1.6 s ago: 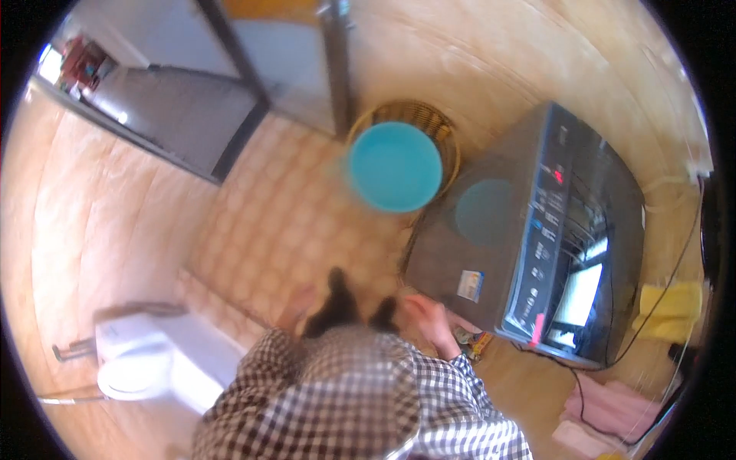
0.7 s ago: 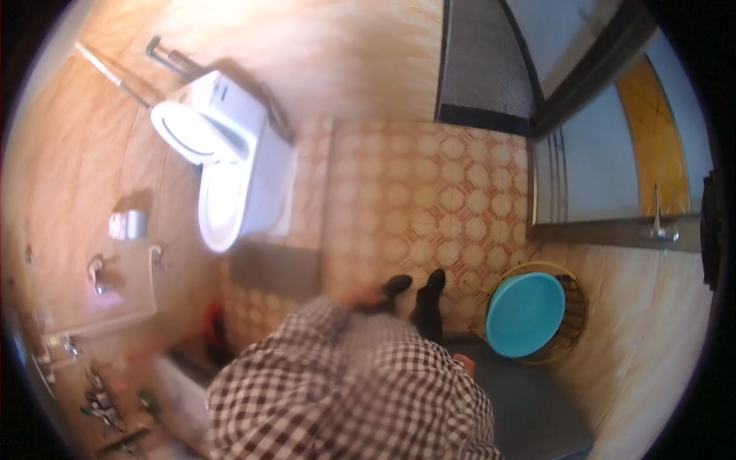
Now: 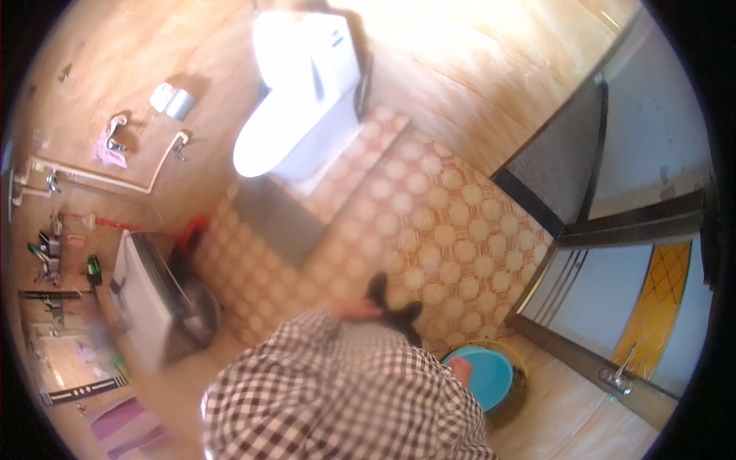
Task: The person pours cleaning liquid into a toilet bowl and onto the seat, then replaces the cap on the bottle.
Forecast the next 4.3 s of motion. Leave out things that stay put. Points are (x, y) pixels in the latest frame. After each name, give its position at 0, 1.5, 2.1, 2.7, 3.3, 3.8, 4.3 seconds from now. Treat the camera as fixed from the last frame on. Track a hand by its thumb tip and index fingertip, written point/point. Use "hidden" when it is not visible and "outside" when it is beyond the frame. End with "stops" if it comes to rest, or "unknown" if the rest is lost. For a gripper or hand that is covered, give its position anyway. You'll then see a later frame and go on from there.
left hand: (380, 316)/(375, 312) (365, 271)/(363, 278) (361, 260)/(361, 269) (339, 257)/(342, 264) (338, 254)/(337, 258) (336, 246)/(335, 247) (318, 225)/(317, 227)
right hand: (455, 358)/(451, 361) (462, 252)/(459, 256) (441, 194)/(440, 196) (401, 189)/(402, 192) (390, 171)/(391, 174) (395, 165)/(395, 167) (405, 162)/(406, 167)

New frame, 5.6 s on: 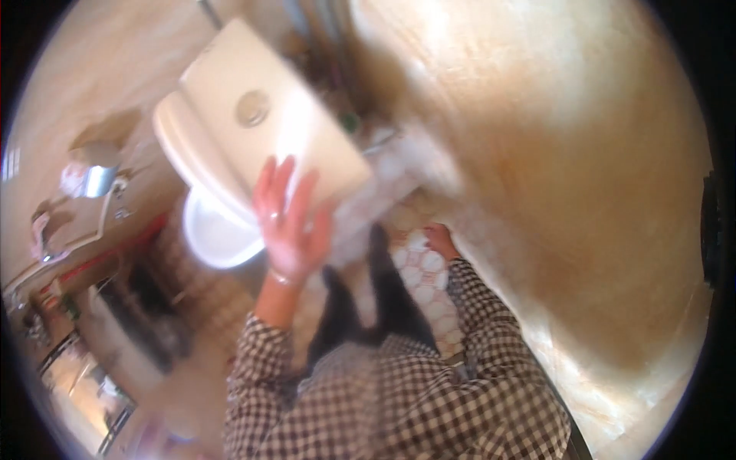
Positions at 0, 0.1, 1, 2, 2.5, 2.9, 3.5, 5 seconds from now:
left hand: (319, 200)/(312, 172) (330, 194)/(329, 165) (320, 223)/(314, 196) (194, 211)/(195, 204) (258, 114)/(263, 110) (286, 124)/(290, 123) (213, 151)/(216, 148) (251, 302)/(247, 283)
right hand: (430, 232)/(429, 231) (433, 230)/(435, 229) (384, 196)/(383, 186) (326, 117)/(346, 79) (337, 137)/(371, 100) (322, 140)/(358, 107) (279, 104)/(302, 61) (302, 337)/(310, 332)

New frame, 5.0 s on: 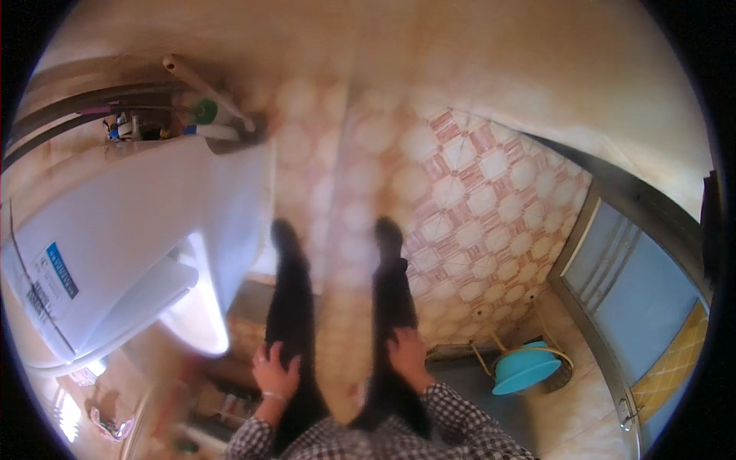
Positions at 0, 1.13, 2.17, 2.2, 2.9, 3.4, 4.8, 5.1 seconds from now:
white toilet cleaner bottle with blue label: (219, 132) hidden (332, 323) (335, 337) (298, 387) (313, 396) (295, 355) (295, 350)
blue bottle cap: (190, 130) (201, 135) (346, 327) (347, 346) (239, 397) (240, 457) (189, 401) (188, 387)
left hand: (298, 359)/(280, 344) (267, 351)/(246, 334) (301, 355)/(285, 337) (306, 358)/(287, 338) (268, 420)/(254, 394) (254, 429)/(240, 425) (205, 378)/(192, 355) (204, 365)/(206, 349)
right hand: (392, 342)/(399, 329) (209, 140)/(207, 132) (356, 317)/(360, 286) (358, 332)/(361, 300) (315, 406)/(313, 384) (340, 414)/(330, 392) (333, 382)/(329, 357) (335, 378)/(331, 352)

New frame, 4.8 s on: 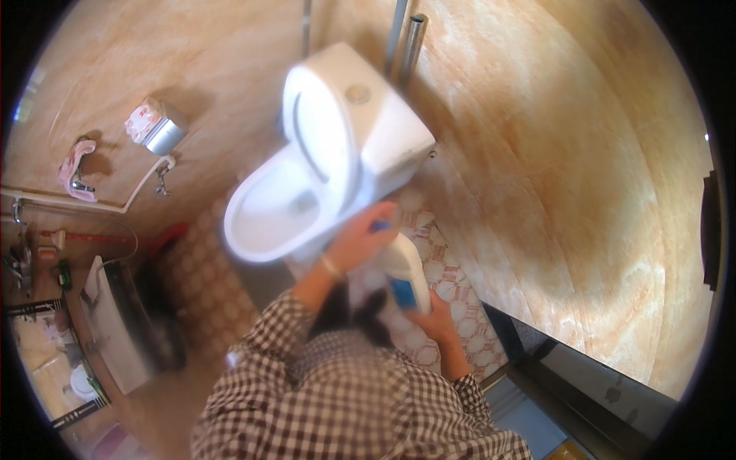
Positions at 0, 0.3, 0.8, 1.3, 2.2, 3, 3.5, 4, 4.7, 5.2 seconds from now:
white toilet cleaner bottle with blue label: (405, 274) (408, 270) (391, 281) (376, 287) (394, 218) (393, 216) (391, 205) (379, 200) (384, 203) (383, 146)
blue bottle cap: (381, 225) (374, 222) (353, 257) (300, 271) (258, 386) (264, 377) (273, 372) (267, 371) (265, 368) (261, 365)
left hand: (388, 229)/(393, 211) (387, 224)/(389, 220) (354, 261)/(358, 246) (295, 263)/(301, 268) (249, 377)/(254, 384) (259, 369)/(263, 375) (266, 364)/(267, 367) (261, 362)/(265, 367) (258, 358)/(262, 362) (254, 357)/(259, 361)
right hand: (406, 313)/(413, 293) (411, 309)/(417, 289) (404, 312)/(405, 294) (382, 323)/(386, 306) (391, 250)/(403, 244) (393, 253)/(411, 248) (394, 248)/(412, 241) (382, 238)/(401, 230) (389, 238)/(405, 232) (386, 182)/(405, 176)

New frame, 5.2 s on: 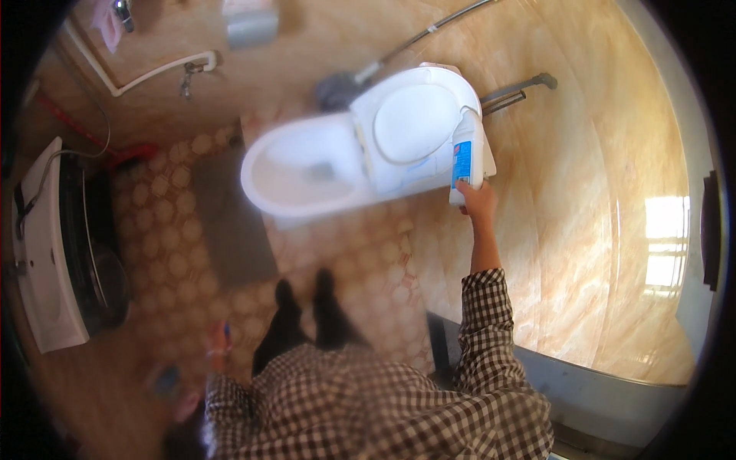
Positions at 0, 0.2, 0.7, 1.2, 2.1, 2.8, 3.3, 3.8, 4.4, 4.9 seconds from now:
white toilet cleaner bottle with blue label: (467, 156) (467, 130) (437, 105) (418, 110) (457, 147) (456, 217) (450, 221) (443, 215) (432, 222) (438, 222)
blue bottle cap: (227, 330) (226, 335) (235, 357) (237, 355) (244, 348) (253, 334) (253, 334) (316, 243) hidden hidden
white toilet seat ring: (416, 122) (416, 122) (416, 122) (416, 122) (416, 122) (416, 122) (416, 122) (416, 122) (403, 115) (348, 125)
left hand: (222, 319)/(224, 325) (218, 321)/(223, 329) (228, 347)/(231, 355) (232, 344)/(235, 352) (235, 338)/(238, 345) (248, 326)/(253, 335) (251, 327)/(253, 330) (318, 224)/(318, 229) (449, 141)/(430, 137) (375, 150)/(360, 153)
right hand: (459, 184)/(470, 187) (459, 163)/(471, 164) (430, 126)/(443, 131) (415, 129)/(427, 133) (452, 169)/(454, 169) (447, 244)/(448, 239) (442, 249)/(446, 245) (433, 246)/(440, 242) (427, 255)/(434, 246) (435, 253)/(442, 245)

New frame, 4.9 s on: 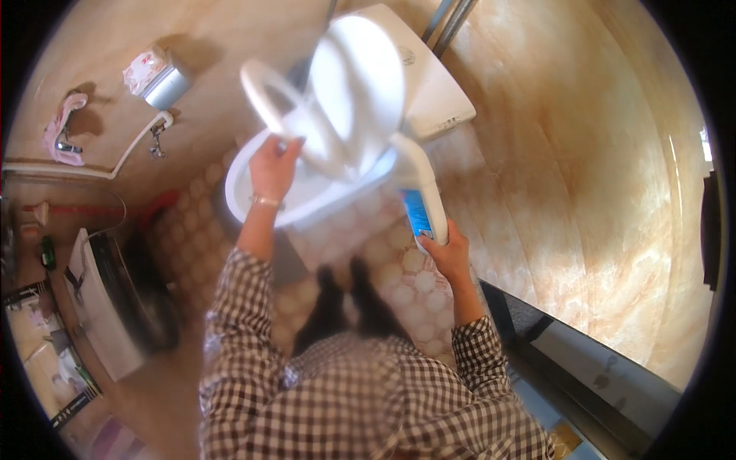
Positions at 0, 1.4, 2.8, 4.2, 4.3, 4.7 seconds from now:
white toilet cleaner bottle with blue label: (421, 195) (359, 233) (264, 174) (424, 94) (425, 99) (363, 44)
white toilet seat ring: (293, 117) (283, 187) stops
left hand: (301, 142)/(290, 151) (276, 262)/(280, 263) (295, 406)/(302, 411) (274, 385)/(278, 386) (270, 385)/(275, 386) (261, 386)/(267, 385)
right hand: (423, 237)/(435, 223) (376, 261)/(384, 251) (273, 199)/(291, 186) (428, 143)/(451, 137) (430, 148)/(453, 141) (371, 96)/(410, 92)

